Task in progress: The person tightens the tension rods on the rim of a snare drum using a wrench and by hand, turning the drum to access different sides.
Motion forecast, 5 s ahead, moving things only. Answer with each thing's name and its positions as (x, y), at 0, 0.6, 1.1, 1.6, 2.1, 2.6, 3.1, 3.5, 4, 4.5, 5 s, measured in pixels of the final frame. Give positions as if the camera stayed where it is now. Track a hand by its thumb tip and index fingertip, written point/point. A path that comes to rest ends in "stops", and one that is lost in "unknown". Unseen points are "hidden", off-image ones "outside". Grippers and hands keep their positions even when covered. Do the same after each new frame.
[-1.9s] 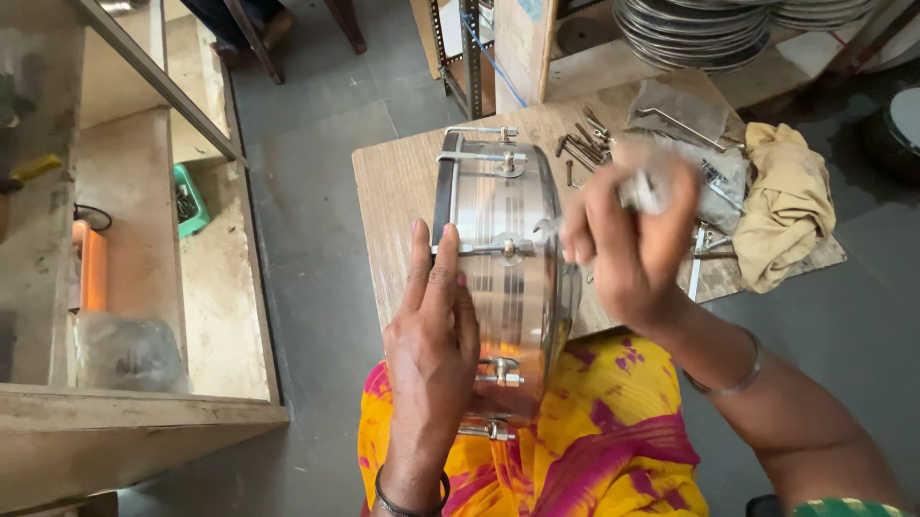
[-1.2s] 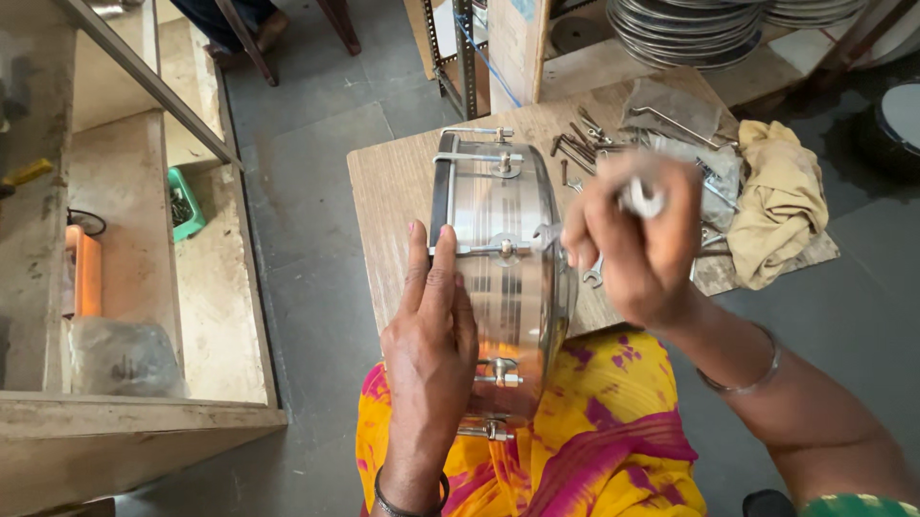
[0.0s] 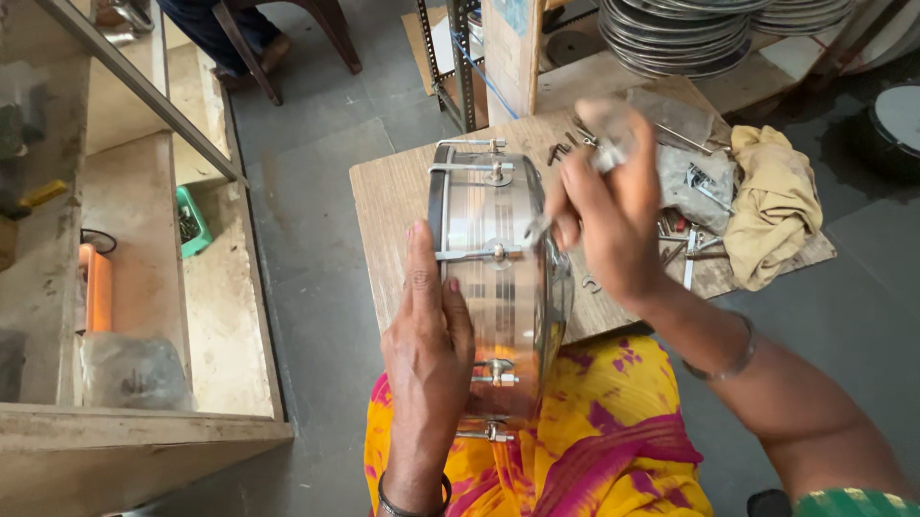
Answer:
silver open-end wrench: (572, 192) (570, 172) (534, 177) (531, 181) (555, 229) (558, 267) (607, 215) (585, 240) (572, 255) (584, 242) (576, 260)
left hand: (447, 283)/(415, 223) (447, 283)/(391, 222) (454, 282)/(397, 221) (457, 283)/(404, 223) (459, 285)/(410, 224) (458, 284)/(413, 223) (452, 285)/(415, 224) (462, 286)/(432, 226) (466, 285)/(436, 225) (466, 285)/(439, 224) (472, 288)/(431, 230)
right hand: (563, 155)/(570, 111) (544, 149)/(545, 105) (516, 146)/(511, 104) (527, 159)/(533, 111) (538, 209)/(549, 170) (555, 257)/(582, 234) (610, 142)/(593, 152) (535, 265)/(564, 158) (531, 264)/(573, 170) (542, 245)/(579, 165) (544, 260)/(576, 186)

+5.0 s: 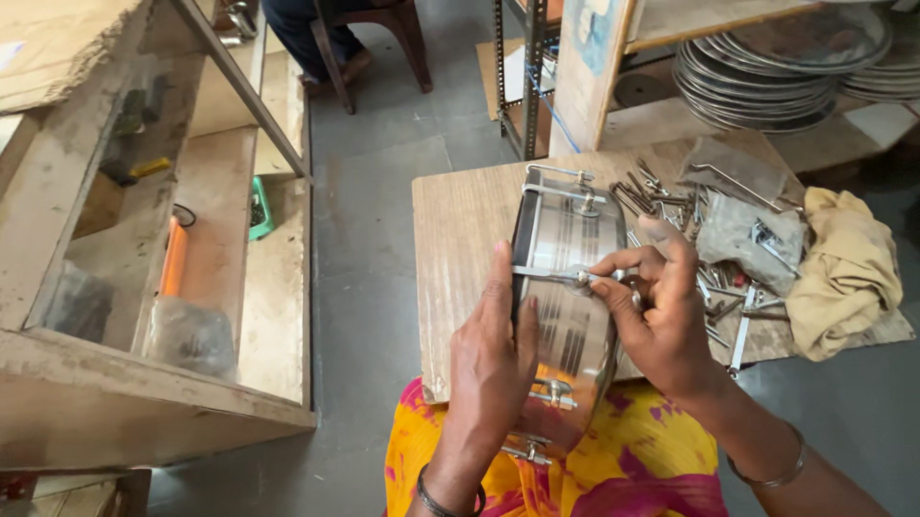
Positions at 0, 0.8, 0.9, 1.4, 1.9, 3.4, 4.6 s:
silver open-end wrench: (632, 292) (646, 281) (651, 285) (652, 295) (654, 303) (642, 296) (633, 283)
left hand: (528, 304)/(499, 245) (541, 304)/(521, 250) (541, 303)/(521, 249) (542, 303)/(524, 250) (545, 307)/(531, 258) (536, 308)/(524, 266) (540, 294)/(509, 254)
right hand: (600, 288)/(642, 222) (610, 278)/(669, 204) (613, 285)/(676, 208) (614, 290)/(678, 216) (615, 296)/(687, 222) (605, 292)/(663, 221) (592, 280)/(660, 200)

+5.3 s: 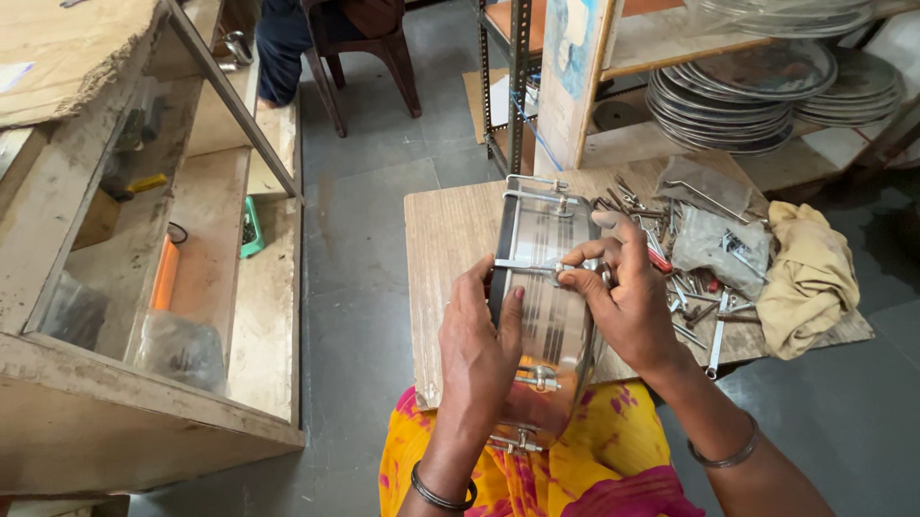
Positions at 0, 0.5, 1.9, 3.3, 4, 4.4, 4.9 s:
chrome snare drum: (543, 310) (541, 313) (532, 309) (511, 309) (511, 309) stops
silver open-end wrench: (605, 270) (607, 269) (692, 330) (560, 279) (567, 224) (563, 247) (575, 229)
left hand: (516, 291)/(492, 257) (513, 293)/(491, 261) (503, 315)/(474, 266) (489, 323)/(444, 269) (494, 323)/(445, 267) stops
right hand: (568, 270)/(599, 216) (565, 274)/(588, 221) (722, 316)/(715, 300) (563, 280)/(564, 285) (561, 209)/(562, 197) (564, 244)/(566, 231) (568, 217)/(570, 199)

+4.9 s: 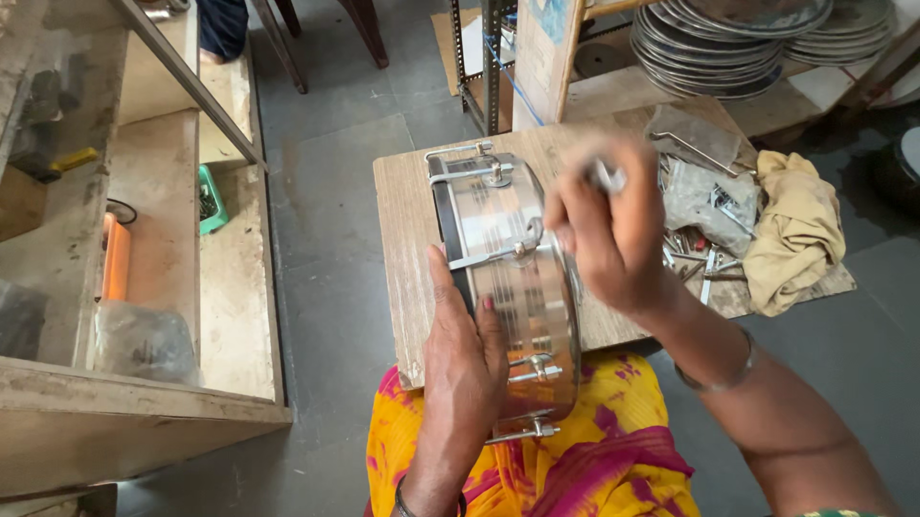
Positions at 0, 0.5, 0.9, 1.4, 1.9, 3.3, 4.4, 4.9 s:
chrome snare drum: (507, 290) (512, 292) (518, 290) (521, 289) (511, 256) (522, 290) (511, 284) (516, 281)
silver open-end wrench: (571, 203) (557, 207) (591, 183) (576, 196) hidden (593, 270) (567, 266) (576, 237)
left hand: (487, 308)/(426, 250) (496, 306)/(450, 247) (498, 300)/(454, 244) (500, 306)/(459, 248) (514, 294)/(473, 270) (505, 310)/(452, 250) (488, 303)/(446, 247) (497, 305)/(455, 244)
right hand: (562, 189)/(564, 167) (551, 179)/(551, 164) (578, 162)/(576, 141) (558, 161)/(548, 157) (541, 179)/(540, 171) (595, 267)/(603, 256) (568, 275)/(574, 276) (563, 237)/(573, 228)

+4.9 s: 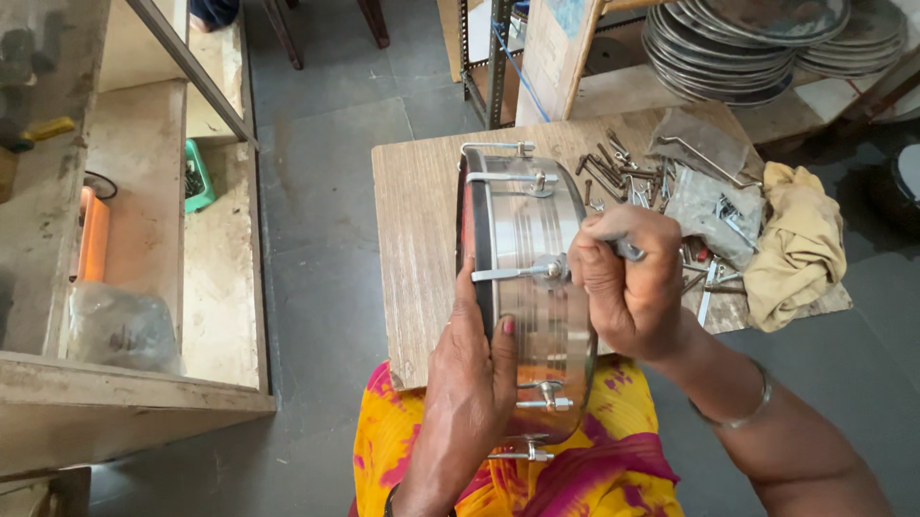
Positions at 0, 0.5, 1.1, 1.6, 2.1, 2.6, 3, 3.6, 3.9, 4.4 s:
chrome snare drum: (526, 297) (531, 304) (535, 304) (534, 305) (530, 302) (534, 305) (532, 309) (533, 311) (534, 319) (533, 349)
silver open-end wrench: (597, 257) (593, 222) (591, 282) (598, 215) (594, 278) (591, 219) (590, 284) (608, 246) (590, 231) (552, 271)
left hand: (504, 322)/(461, 254) (504, 321)/(465, 255) (510, 326)/(469, 258) (506, 320)/(468, 256) (504, 320)/(465, 252) (507, 319)/(468, 255) (507, 320)/(465, 259) (511, 341)/(469, 270) (512, 351)/(474, 276) (510, 305)/(448, 229)
right hand: (580, 255)/(594, 248) (579, 207)/(581, 177) (586, 288)/(583, 295) (590, 196)/(588, 165) (580, 286)/(587, 281) (581, 193)/(585, 171) (586, 287)/(592, 291) (608, 215)/(615, 184) (576, 193)/(566, 179) (534, 246)/(522, 229)

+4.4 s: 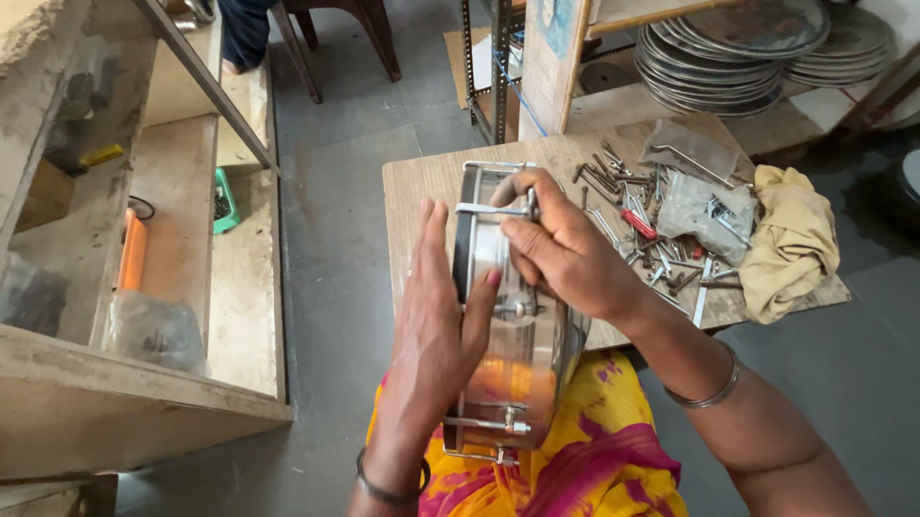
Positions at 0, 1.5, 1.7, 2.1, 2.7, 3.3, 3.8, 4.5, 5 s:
chrome snare drum: (510, 313) (511, 323) (511, 321) (517, 327) (504, 325) (506, 284) (511, 254) (514, 257) (498, 257)
silver open-end wrench: (528, 247) (563, 287) (561, 291) (659, 272) (579, 401) (597, 341) (616, 279) (587, 229) (570, 249)
left hand: (491, 276)/(435, 210) (487, 295)/(458, 212) (486, 299)/(457, 219) (477, 276)/(436, 222) (456, 285)/(417, 236) (475, 305)/(446, 255) (482, 269)/(438, 213) (498, 201)/(460, 165) (467, 238)/(422, 186)
right hand: (511, 225)/(501, 211) (556, 281)/(560, 256) (560, 283)/(564, 255) (677, 261)/(691, 232) (575, 371)/(576, 387) (553, 347)/(533, 358) (613, 255)/(603, 244) (582, 199)/(566, 186) (565, 221)/(549, 208)

